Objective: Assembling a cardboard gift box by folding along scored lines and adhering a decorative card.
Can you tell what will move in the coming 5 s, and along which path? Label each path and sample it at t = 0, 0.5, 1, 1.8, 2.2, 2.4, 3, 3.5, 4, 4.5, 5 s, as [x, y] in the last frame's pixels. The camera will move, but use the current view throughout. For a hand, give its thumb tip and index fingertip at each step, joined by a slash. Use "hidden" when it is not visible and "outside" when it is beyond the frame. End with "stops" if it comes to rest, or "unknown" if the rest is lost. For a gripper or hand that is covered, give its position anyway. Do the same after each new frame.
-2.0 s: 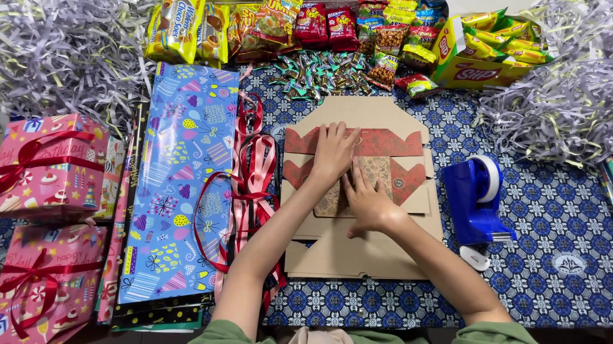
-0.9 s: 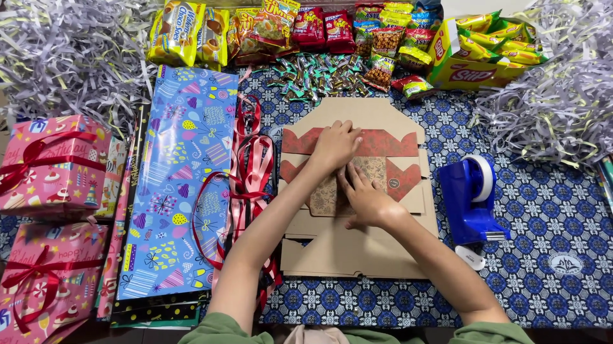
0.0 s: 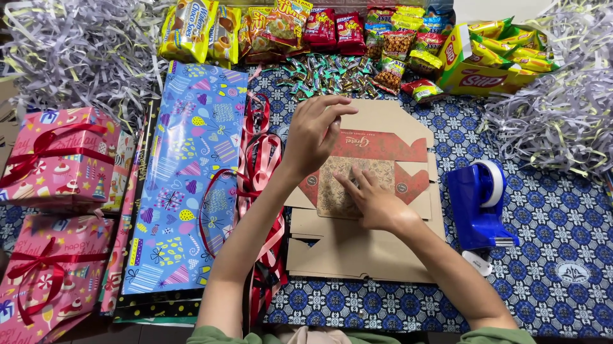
cardboard box blank with red and floral print: [356, 177] [358, 178] [371, 166] stops
left hand: [336, 117]/[357, 113] [301, 108]/[328, 98] [342, 140]/[350, 140] [370, 169]/[375, 143] [363, 158]/[373, 139] [365, 164]/[383, 147] [391, 167]/[397, 149] [390, 167]/[396, 150] [391, 167]/[394, 150] [384, 165]/[397, 132] [389, 168]/[397, 143]
right hand: [365, 220]/[339, 175] [375, 173]/[367, 158] [417, 75]/[397, 65] [405, 107]/[403, 98] [415, 144]/[423, 135] [415, 145]/[426, 136] [421, 129]/[422, 132] [430, 119]/[421, 129] [407, 142]/[407, 138] [395, 144]/[398, 146] [403, 130]/[412, 132]

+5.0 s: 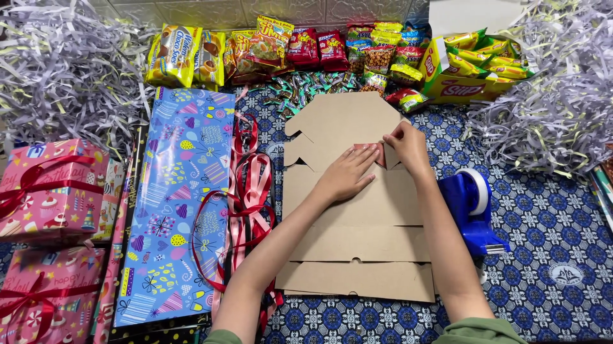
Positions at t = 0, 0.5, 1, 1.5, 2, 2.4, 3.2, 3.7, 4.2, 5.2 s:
left hand: [372, 177]/[379, 152] [372, 178]/[377, 151] [373, 177]/[376, 151] [373, 177]/[376, 152] [372, 177]/[375, 152] [371, 176]/[375, 152] [373, 179]/[379, 147] [365, 168]/[371, 153] [296, 156]/[278, 143] [297, 148]/[307, 146]
right hand: [384, 139]/[393, 140] [379, 144]/[389, 145] [380, 149]/[391, 150] [379, 152]/[391, 153] [381, 159]/[391, 160] [380, 168]/[391, 169] [394, 160]/[401, 148] [384, 162]/[383, 153] [374, 167]/[359, 148] [321, 165]/[321, 159]

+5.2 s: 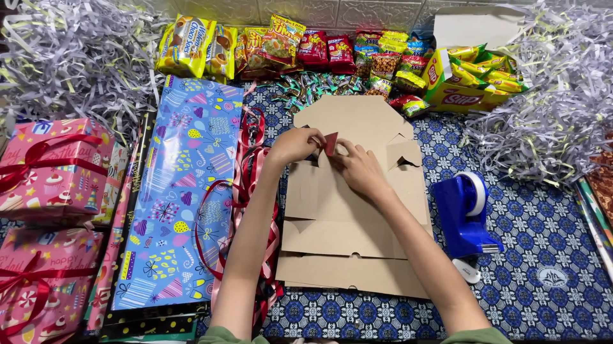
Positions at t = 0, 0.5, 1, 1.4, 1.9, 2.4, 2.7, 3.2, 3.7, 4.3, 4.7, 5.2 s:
left hand: [313, 145]/[322, 145] [322, 154]/[323, 148] [326, 157]/[323, 150] [323, 159]/[325, 154] [325, 171]/[331, 163] [334, 185]/[331, 172] [334, 194]/[329, 174] [333, 195]/[331, 177] [333, 195]/[331, 178] [333, 196]/[330, 178] [333, 194]/[329, 181] [332, 190]/[330, 182]
right hand: [335, 165]/[333, 159] [352, 156]/[344, 141] [342, 163]/[334, 154] [343, 164]/[336, 154] [344, 165]/[338, 156] [345, 166]/[337, 156] [330, 160]/[337, 155] [322, 153]/[334, 149] [321, 147]/[333, 147] [320, 142]/[332, 144] [322, 147]/[332, 146] [320, 158]/[330, 155]

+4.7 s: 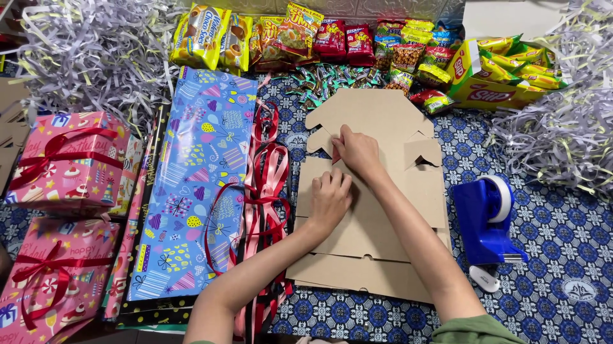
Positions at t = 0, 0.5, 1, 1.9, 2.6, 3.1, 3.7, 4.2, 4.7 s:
left hand: [345, 191]/[342, 177] [344, 187]/[343, 179] [345, 187]/[346, 183] [351, 188]/[345, 166] [354, 186]/[346, 159] [354, 189]/[343, 160] [355, 125]/[340, 130] [356, 141]/[352, 137] [376, 157]/[373, 139]
right hand: [335, 142]/[346, 142] [333, 154]/[343, 151] [333, 162]/[345, 158] [348, 146]/[331, 147] [368, 131]/[349, 136] [429, 119]/[417, 116] [411, 122]/[401, 122] [386, 130]/[382, 130] [385, 131]/[374, 123]

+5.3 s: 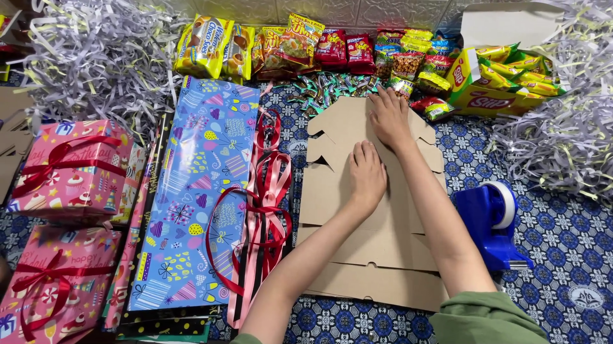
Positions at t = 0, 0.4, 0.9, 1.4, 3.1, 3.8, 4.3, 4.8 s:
cardboard box blank with red and floral print: [373, 182] [372, 180] [372, 179] [371, 179] [375, 201] stops
left hand: [383, 165]/[371, 145] [383, 166]/[371, 146] [384, 168]/[372, 150] [380, 175]/[371, 155] [374, 187]/[370, 185] [344, 150]/[341, 142] [370, 175]/[366, 149] [369, 175]/[365, 152]
right hand: [372, 112]/[372, 96] [371, 104]/[379, 91] [380, 109]/[382, 91] [384, 110]/[384, 99] [373, 156]/[372, 149] [374, 161]/[370, 146] [373, 168]/[371, 146] [373, 170]/[371, 149]

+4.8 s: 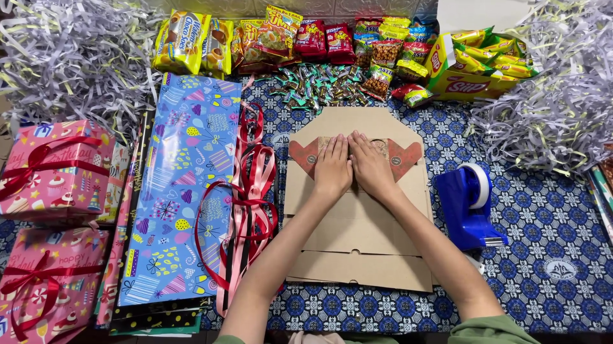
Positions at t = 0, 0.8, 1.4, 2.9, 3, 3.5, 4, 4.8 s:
left hand: [350, 164]/[345, 140] [353, 159]/[344, 140] [354, 159]/[345, 139] [348, 158]/[345, 138] [348, 157]/[344, 139] [349, 158]/[349, 138] [350, 159]/[344, 138] [336, 158]/[330, 138]
right hand: [353, 159]/[349, 138] [355, 155]/[363, 140] [356, 155]/[372, 139] [353, 155]/[356, 140] [354, 154]/[356, 139] [353, 155]/[356, 140] [354, 156]/[365, 140] [356, 154]/[371, 140]

